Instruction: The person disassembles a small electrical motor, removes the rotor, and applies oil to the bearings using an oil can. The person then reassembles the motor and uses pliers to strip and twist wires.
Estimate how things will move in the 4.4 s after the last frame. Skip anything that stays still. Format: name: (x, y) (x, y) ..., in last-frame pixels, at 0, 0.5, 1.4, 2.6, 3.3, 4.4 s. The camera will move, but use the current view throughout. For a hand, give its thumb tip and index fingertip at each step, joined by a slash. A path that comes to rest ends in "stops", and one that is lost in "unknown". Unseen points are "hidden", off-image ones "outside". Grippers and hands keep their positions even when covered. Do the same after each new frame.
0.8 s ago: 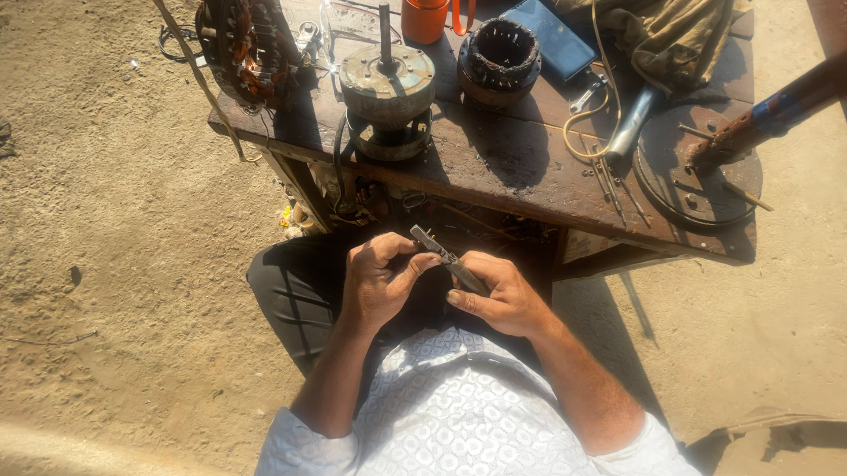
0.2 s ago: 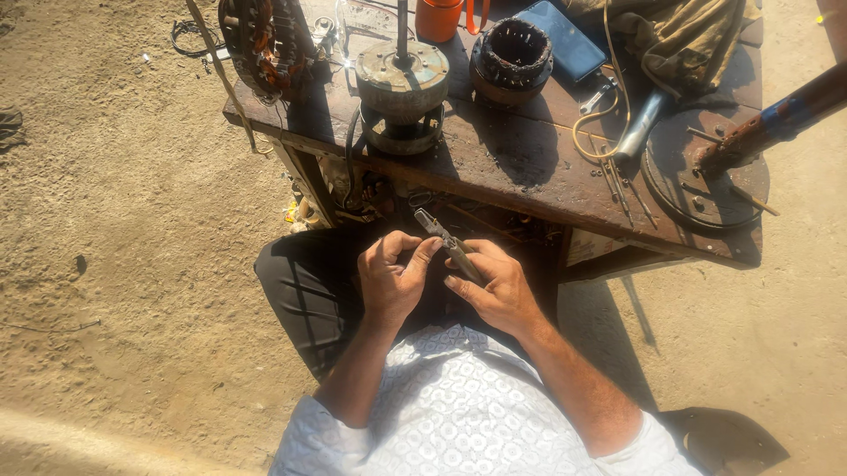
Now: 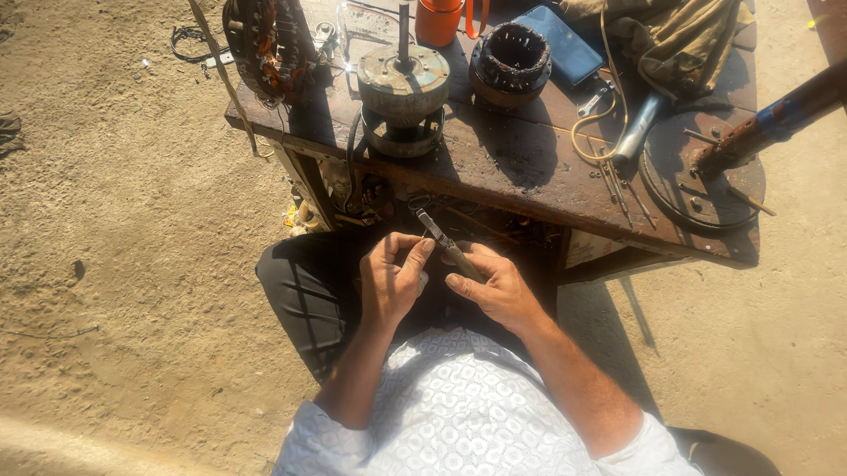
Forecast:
pliers with olive handles: (446, 243) (515, 222) (560, 173) stops
small white capacitor with wire leads: (422, 279) (406, 276) (437, 274) (422, 277) hidden (444, 269)
left hand: (429, 242)/(426, 248) (410, 259)/(405, 254) (444, 258)/(444, 248) (439, 248)/(444, 246) (456, 277)/(457, 276) (439, 250)/(435, 247)
right hand: (450, 281)/(446, 262) (502, 251)/(513, 242) (477, 247)/(475, 232) (467, 250)/(467, 241) (460, 271)/(467, 263) (483, 239)/(480, 242)

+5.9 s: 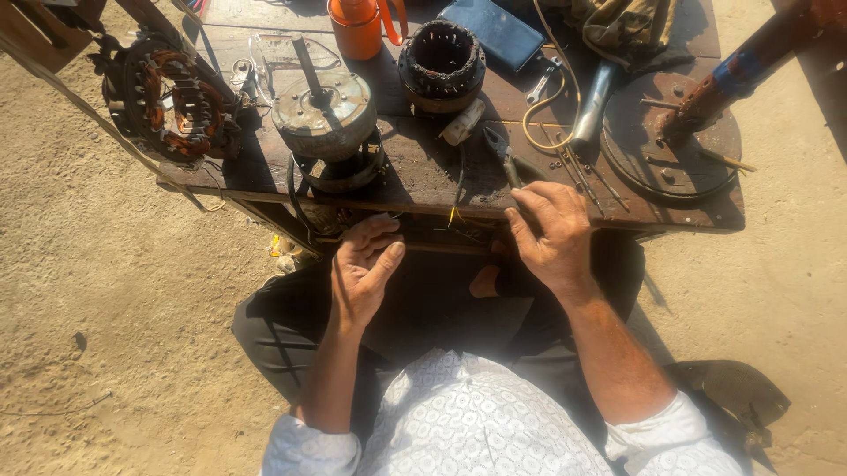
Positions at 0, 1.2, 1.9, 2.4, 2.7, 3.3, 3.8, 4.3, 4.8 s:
beige twisted power cord with plug: (101, 122) (101, 122) (510, 225) (388, 259) (350, 198) (226, 245) (391, 223) (463, 208) (646, 213)
left hand: (399, 247)/(389, 220) outside (462, 320)/(468, 296) (400, 210)/(398, 156) (306, 29)/outside (7, 109)/(51, 135) (117, 199)/(139, 210) (140, 121)/(162, 132) (475, 60)/(474, 50)
right hand: (508, 210)/(515, 191) (469, 291)/(470, 281) (421, 348)/(408, 328) (454, 340)/(459, 339) (455, 338)/(461, 337) (457, 305)/(461, 301) (762, 244)/(768, 234) (791, 260)/(807, 252) (620, 302)/(591, 249)

